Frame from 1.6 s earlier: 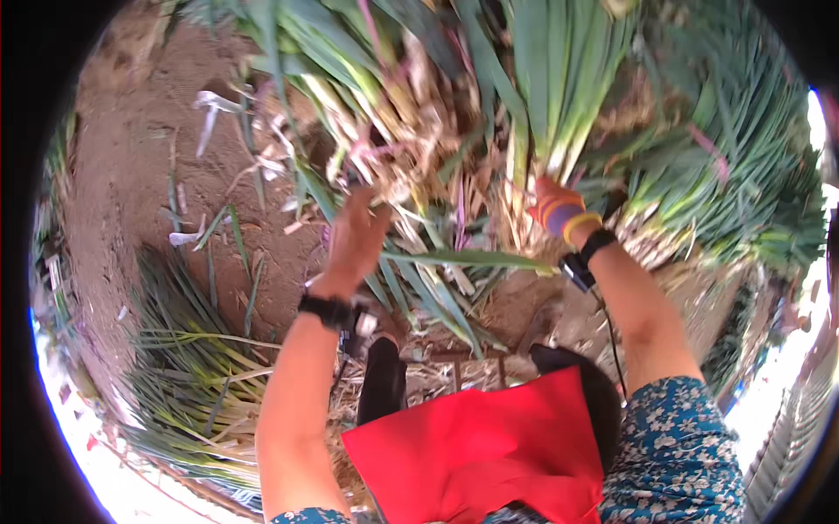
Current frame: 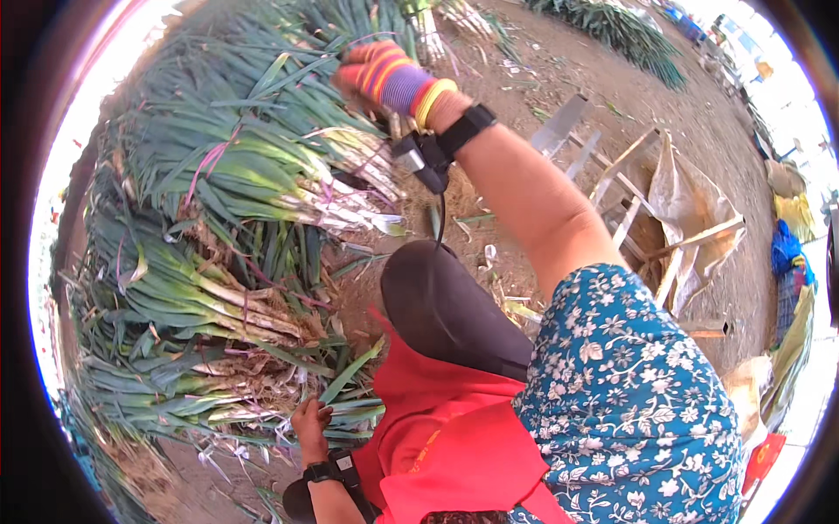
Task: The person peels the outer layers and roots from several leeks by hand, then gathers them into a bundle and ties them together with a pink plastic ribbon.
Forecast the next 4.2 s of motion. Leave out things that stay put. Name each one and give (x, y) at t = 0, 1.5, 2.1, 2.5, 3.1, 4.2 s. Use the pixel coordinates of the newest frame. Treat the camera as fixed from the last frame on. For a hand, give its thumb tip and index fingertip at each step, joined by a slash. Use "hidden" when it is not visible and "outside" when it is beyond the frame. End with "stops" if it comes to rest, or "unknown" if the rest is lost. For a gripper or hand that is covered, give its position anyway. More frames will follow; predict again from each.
long knife: hidden (302, 287) (300, 317) (293, 306) (326, 325) (356, 315)
left hand: (315, 398)/(317, 394) (344, 419)/(346, 411) (251, 429)/(255, 422) (256, 412)/(261, 405) (258, 422)/(263, 414) (268, 406)/(269, 400)
right hand: (344, 82)/(349, 83) (393, 321)/(382, 307) (355, 342)/(349, 317) (359, 337)/(349, 323) (381, 348)/(365, 317) (400, 339)/(404, 320)

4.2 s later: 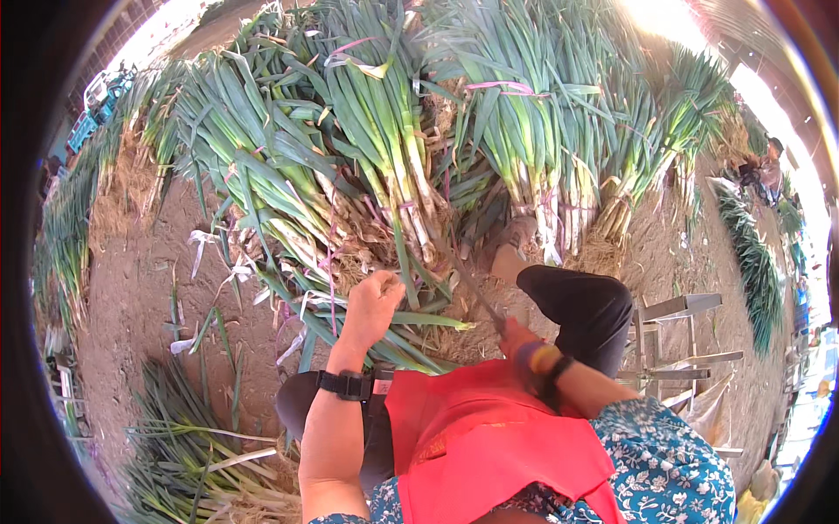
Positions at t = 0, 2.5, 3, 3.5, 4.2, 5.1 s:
long knife: (477, 293) (422, 292) (384, 292) (405, 307) (548, 185) (683, 331)
left hand: (399, 284)/(396, 280) (402, 356)/(390, 345) (403, 358)/(394, 347) (407, 361)/(398, 351) (390, 362)/(388, 340) (404, 387)/(397, 382)
right hand: (495, 338)/(504, 329) (480, 347)/(482, 333) (432, 329)/(436, 316) (445, 342)/(447, 328) (551, 303)/(555, 295) (659, 329)/(656, 333)

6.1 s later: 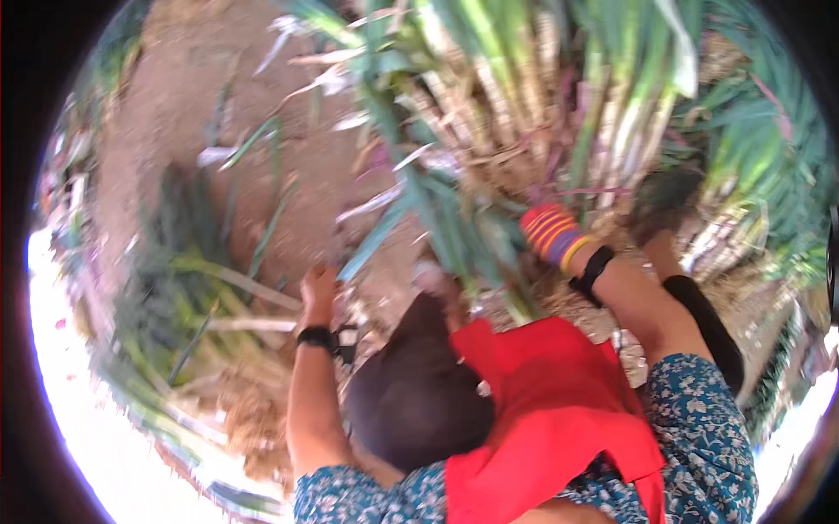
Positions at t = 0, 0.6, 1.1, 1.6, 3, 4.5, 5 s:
bunch of pink plastic ribbons: (540, 164) (553, 180) (533, 170) (594, 287) (554, 304) (677, 277) (482, 269)
left hand: (338, 261)/(334, 255) (357, 240)/(360, 244) (428, 170)/(434, 184) (528, 140)/(508, 139) unknown
right hand: (550, 223)/(549, 216) (583, 168)/(587, 139) (554, 188)/(559, 191) (561, 389)/(553, 387) (630, 193)/(628, 197) (744, 265)/(727, 268) (646, 91)/(638, 91)

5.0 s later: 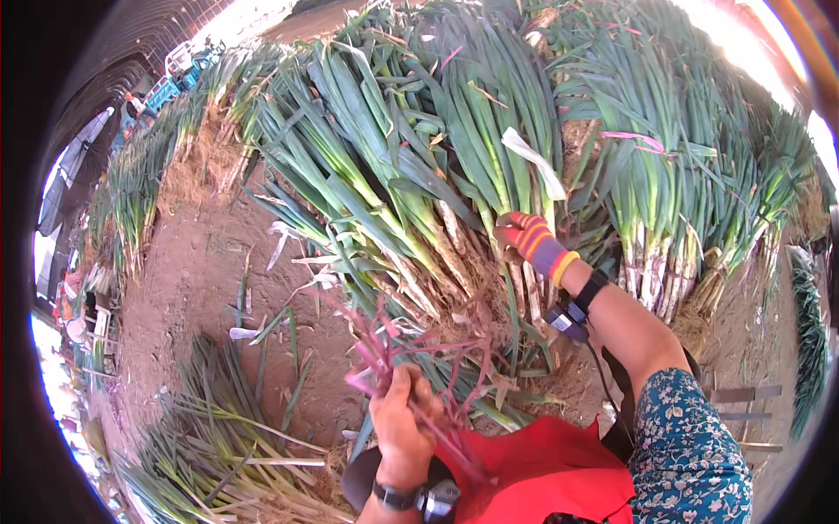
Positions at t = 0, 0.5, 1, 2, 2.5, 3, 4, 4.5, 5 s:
bunch of pink plastic ribbons: (400, 373) (336, 368) (341, 359) (480, 479) hidden hidden hidden hidden hidden
single leek: hidden hidden hidden hidden hidden (386, 306) (406, 220) (411, 239) (421, 290)
left hand: (407, 369)/(421, 374) (348, 377)/(354, 381) (358, 368)/(365, 373) outside/(499, 486) unknown
right hand: (495, 229)/(495, 230) (433, 155)/(426, 144) (414, 151)/(413, 153) (529, 462)/(516, 448) (437, 460)/(430, 453) (458, 417)/(447, 402) (457, 289)/(461, 268) (473, 318)/(479, 303) (552, 388)/(558, 368)

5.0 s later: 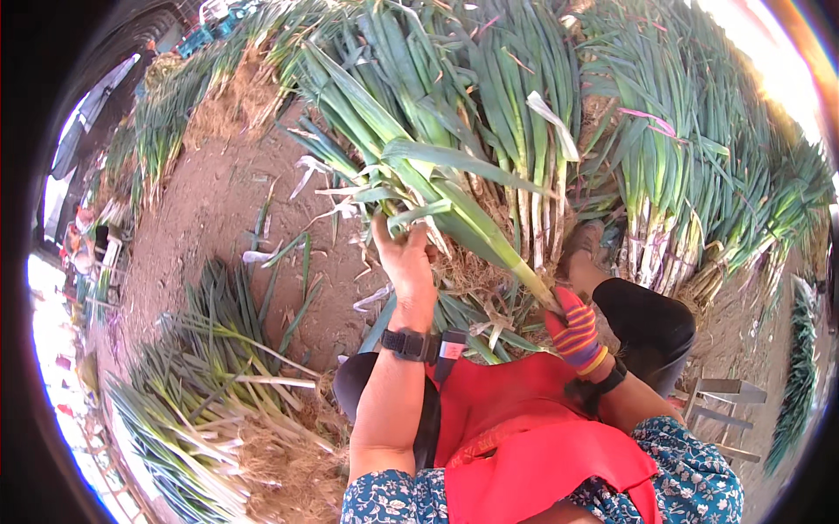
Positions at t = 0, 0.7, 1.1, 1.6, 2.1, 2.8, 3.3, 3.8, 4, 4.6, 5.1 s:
single leek: (439, 194) (433, 213) (417, 205) (437, 217) (415, 237) (386, 243) (398, 249) (401, 256) (406, 256) (409, 263) (415, 262)
left hand: (420, 226)/(388, 214) (446, 249)/(445, 228) (443, 237)/(433, 234) (439, 247)/(444, 251) (428, 260)/(428, 246) (385, 250)/(381, 237) (388, 248)/(391, 238) (400, 252)/(399, 244) (397, 257)/(400, 248) (413, 260)/(408, 256) (401, 261)/(408, 253)
right hand: (546, 312)/(553, 292) (513, 317)/(509, 298) (490, 297)/(499, 274) (514, 304)/(508, 295) (441, 279)/(444, 251) (566, 327)/(564, 314) (473, 315)/(476, 280) (479, 313)/(481, 307) (488, 318)/(484, 306) (480, 326)/(476, 320) (477, 324)/(476, 316)

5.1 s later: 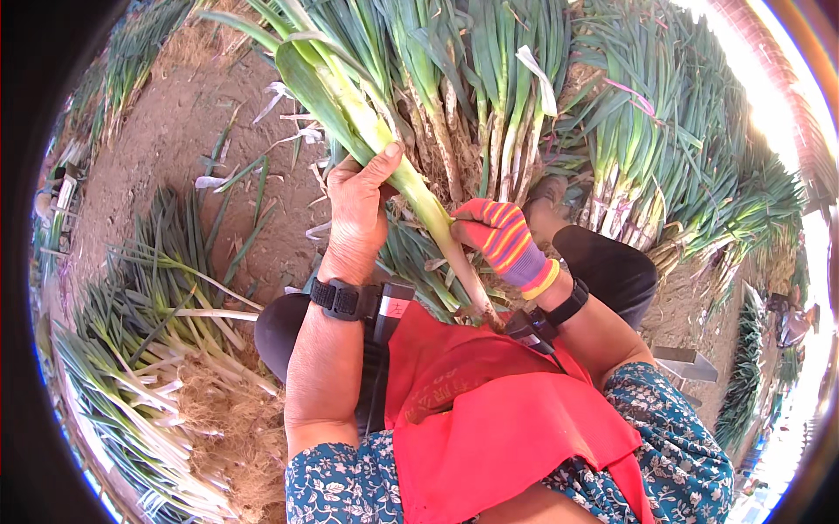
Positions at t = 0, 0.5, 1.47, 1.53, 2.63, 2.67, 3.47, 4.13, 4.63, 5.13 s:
single leek: (396, 164) (347, 145) (364, 150) (360, 150) (351, 165) (348, 166) (335, 180) (317, 195) (262, 203) (255, 242)
left hand: (392, 146)/(397, 145) (331, 125)/(363, 133) (432, 182)/(433, 167) (428, 180)/(429, 166) (388, 170)/(390, 163) (388, 171)/(391, 165) (355, 165)/(357, 164) (301, 182)/(302, 180) (260, 186)/(265, 184) (241, 219)/(248, 219)
right hand: (456, 232)/(454, 226) (474, 262)/(482, 258) (456, 212)/(454, 185) (452, 204)/(451, 179) (498, 295)/(488, 279) (496, 296)/(487, 281) (527, 225)/(525, 235) (516, 223)/(522, 204) (453, 254)/(459, 247) (524, 272)/(523, 263)

